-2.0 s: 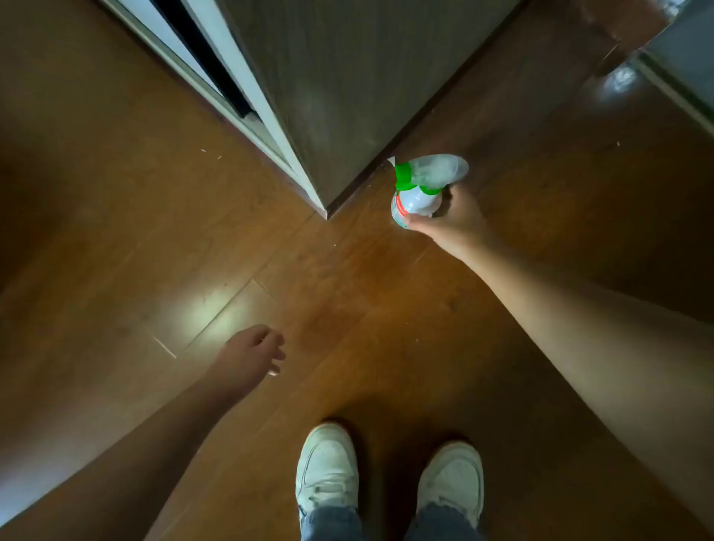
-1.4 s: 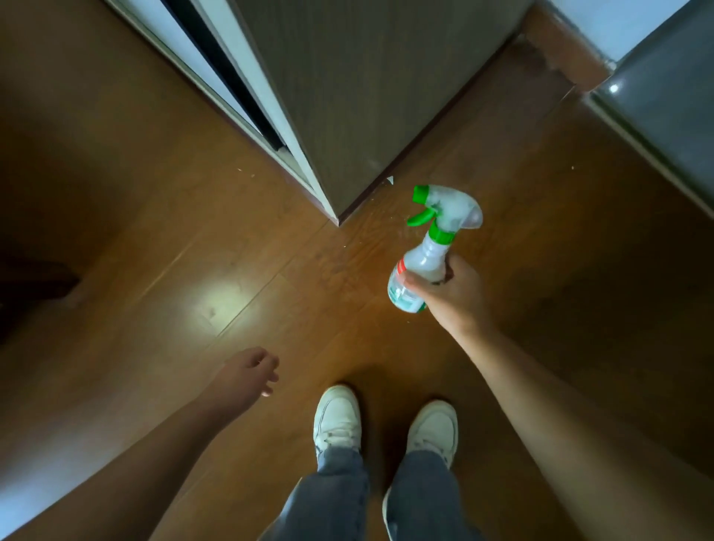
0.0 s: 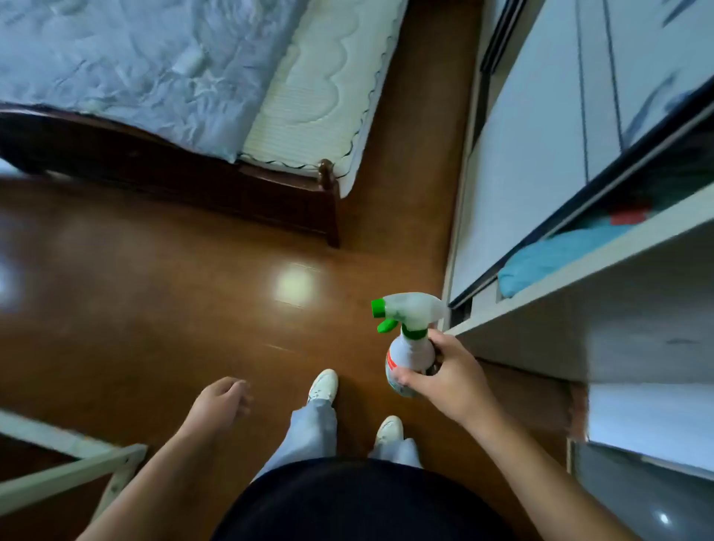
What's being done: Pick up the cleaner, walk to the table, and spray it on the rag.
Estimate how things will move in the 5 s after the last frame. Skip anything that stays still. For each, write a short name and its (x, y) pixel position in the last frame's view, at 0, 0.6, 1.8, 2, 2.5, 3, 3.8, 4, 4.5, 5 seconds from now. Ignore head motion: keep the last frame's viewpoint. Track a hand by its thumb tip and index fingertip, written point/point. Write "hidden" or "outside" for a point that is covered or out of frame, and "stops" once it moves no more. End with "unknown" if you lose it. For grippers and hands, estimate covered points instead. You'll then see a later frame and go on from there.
white spray bottle with green nozzle: (411, 345) (157, 351) outside outside outside outside outside outside outside outside
left hand: (242, 385)/(251, 394) outside outside outside outside outside outside outside outside outside
right hand: (394, 372)/(408, 341) (151, 388)/(163, 349) outside outside outside outside outside outside outside outside

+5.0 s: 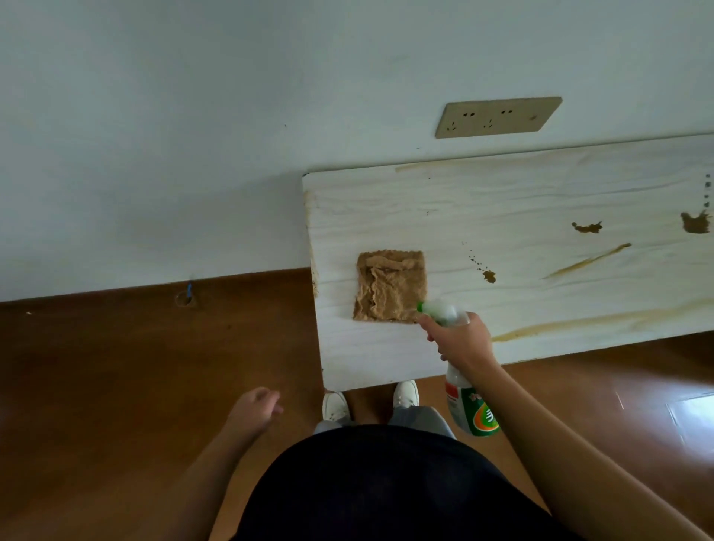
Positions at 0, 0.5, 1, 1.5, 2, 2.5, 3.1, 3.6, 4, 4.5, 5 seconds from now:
white spray bottle with green nozzle: (463, 374) (458, 355) (478, 354) (500, 357) (502, 352) (496, 341) (492, 327) (486, 309) (477, 289) (491, 310) (473, 300)
left hand: (276, 395)/(277, 398) (266, 373)/(271, 383) (280, 374)/(285, 383) (291, 377)/(296, 385) (299, 381)/(303, 390) (302, 382)/(307, 391) (299, 378)/(304, 387) (295, 373)/(299, 382) (297, 361)/(300, 369) (296, 370)/(302, 378) (292, 370)/(298, 379)
right hand: (419, 314)/(436, 326) (424, 297)/(446, 311) (444, 305)/(453, 314) (461, 308)/(474, 318) (459, 304)/(471, 306) (450, 292)/(458, 309) (436, 302)/(472, 320) (437, 280)/(458, 301) (426, 268)/(465, 286) (441, 287)/(475, 308) (427, 261)/(433, 268)

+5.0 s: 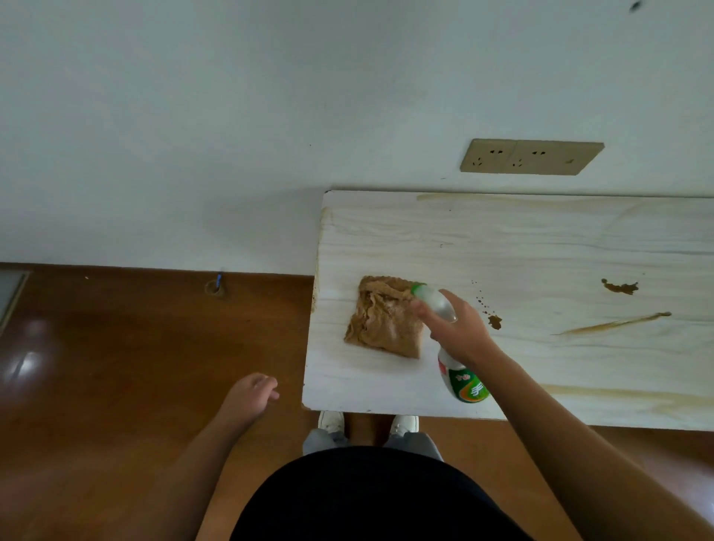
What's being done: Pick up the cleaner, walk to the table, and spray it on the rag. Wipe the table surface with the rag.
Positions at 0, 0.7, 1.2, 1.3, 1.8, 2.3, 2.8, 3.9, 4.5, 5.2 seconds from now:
white spray bottle with green nozzle: (452, 348) (335, 194) (335, 188) (338, 192) (353, 184) (363, 175) stops
brown rag: (386, 317) (386, 317) (386, 317) (386, 317) (386, 317) (386, 317) (386, 317) (412, 313) (441, 271) (393, 314)
left hand: (273, 380)/(277, 390) (236, 327)/(242, 335) (240, 293)/(243, 301) (241, 294)/(245, 301) (234, 296)/(237, 305) (254, 309)/(258, 317) (290, 369)/(294, 377) (363, 359)/(354, 335) (362, 378)/(353, 349) (353, 375)/(344, 344)
right hand: (412, 299)/(422, 306) (333, 182)/(340, 172) (340, 203)/(357, 186) (339, 212)/(359, 199) (343, 204)/(372, 189) (387, 263)/(388, 259) (422, 327)/(434, 317) (433, 308)/(433, 289) (442, 275)/(440, 248) (415, 321)/(407, 300)

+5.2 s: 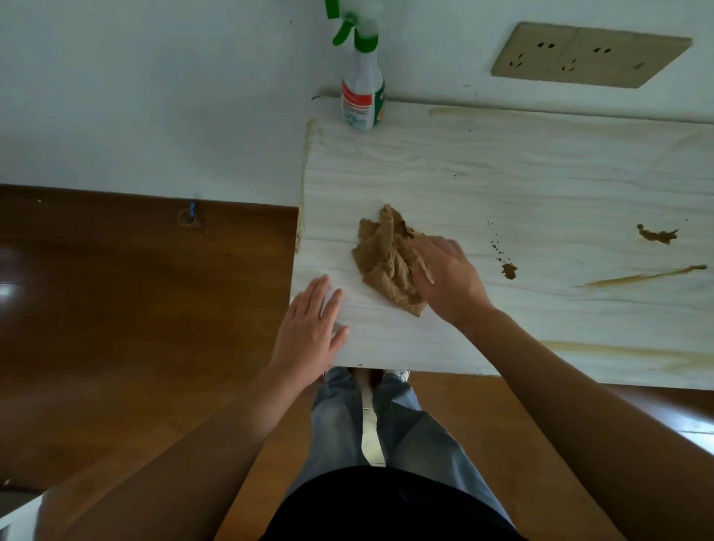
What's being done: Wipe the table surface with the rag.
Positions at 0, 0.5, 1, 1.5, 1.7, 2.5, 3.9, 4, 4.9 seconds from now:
brown rag: (393, 259) (374, 265) (362, 233) (344, 161) (328, 146) (322, 147) (310, 254) (319, 260) (391, 230)
left hand: (344, 327)/(333, 291) (335, 333)/(323, 297) (333, 319)/(321, 285) (332, 317)/(321, 286) (336, 313)/(320, 285) (345, 311)/(321, 286) (343, 337)/(325, 310) stops
right hand: (419, 268)/(411, 243) (373, 291)/(362, 260) (348, 258)/(350, 224) (335, 181)/(329, 149) (314, 167)/(311, 138) (312, 167)/(307, 139) (307, 276)/(290, 260) (328, 280)/(306, 263) (405, 249)/(385, 229)

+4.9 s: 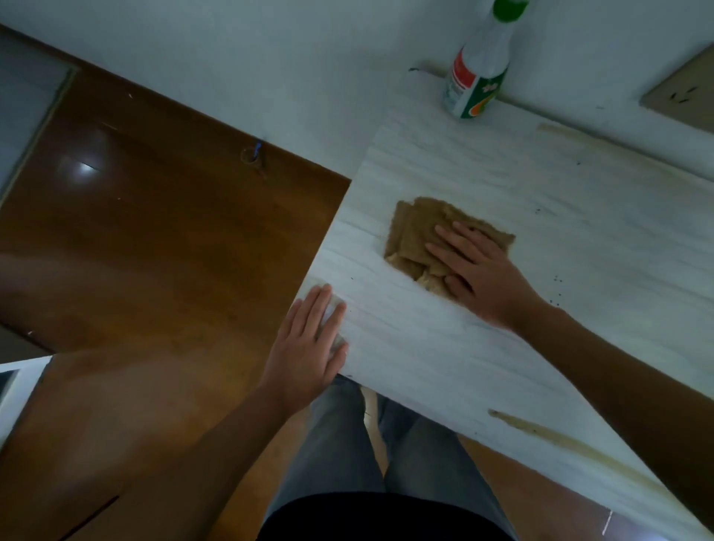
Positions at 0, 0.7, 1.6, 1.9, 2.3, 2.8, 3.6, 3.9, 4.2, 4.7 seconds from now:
brown rag: (441, 245) (441, 301) (497, 171) (612, 184) (518, 207) (562, 203) (494, 249) (475, 266) (483, 225) (457, 310)
left hand: (344, 340)/(338, 301) (386, 286)/(386, 247) (428, 248)/(424, 212) (440, 240)/(435, 201) (440, 240)/(436, 200) (440, 241)/(436, 200) (434, 239)/(429, 208) (368, 283)/(368, 256) (352, 300)/(354, 270) (340, 298)/(349, 272)
right hand: (447, 273)/(434, 242) (435, 335)/(433, 296) (495, 200)/(486, 170) (592, 186)/(616, 160) (513, 238)/(510, 203) (541, 234)/(548, 199) (481, 284)/(481, 249) (467, 296)/(466, 260) (455, 249)/(471, 217) (446, 340)/(453, 303)

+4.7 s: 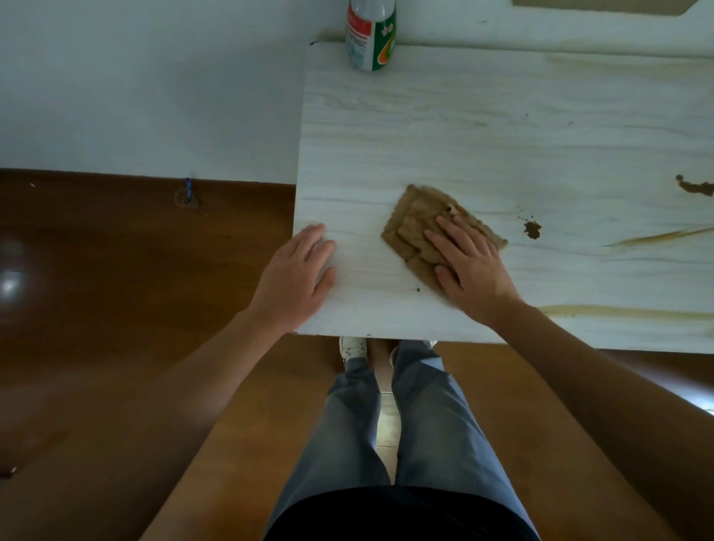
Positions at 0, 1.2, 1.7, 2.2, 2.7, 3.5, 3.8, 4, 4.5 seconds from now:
brown rag: (438, 236) (410, 291) (338, 310) (400, 273) (399, 267) (500, 136) (473, 144) (500, 116) (464, 126)
left hand: (331, 266)/(329, 243) (327, 277)/(325, 249) (322, 259)/(325, 235) (326, 263)/(327, 237) (340, 255)/(332, 236) (426, 236)/(406, 211) (434, 207)/(418, 179) stops
right hand: (440, 266)/(432, 232) (415, 322)/(403, 289) (322, 340)/(319, 303) (386, 298)/(396, 266) (397, 299)/(394, 263) (496, 154)/(493, 124) (475, 171)/(462, 144) (506, 139)/(494, 114) (471, 156)/(455, 133)

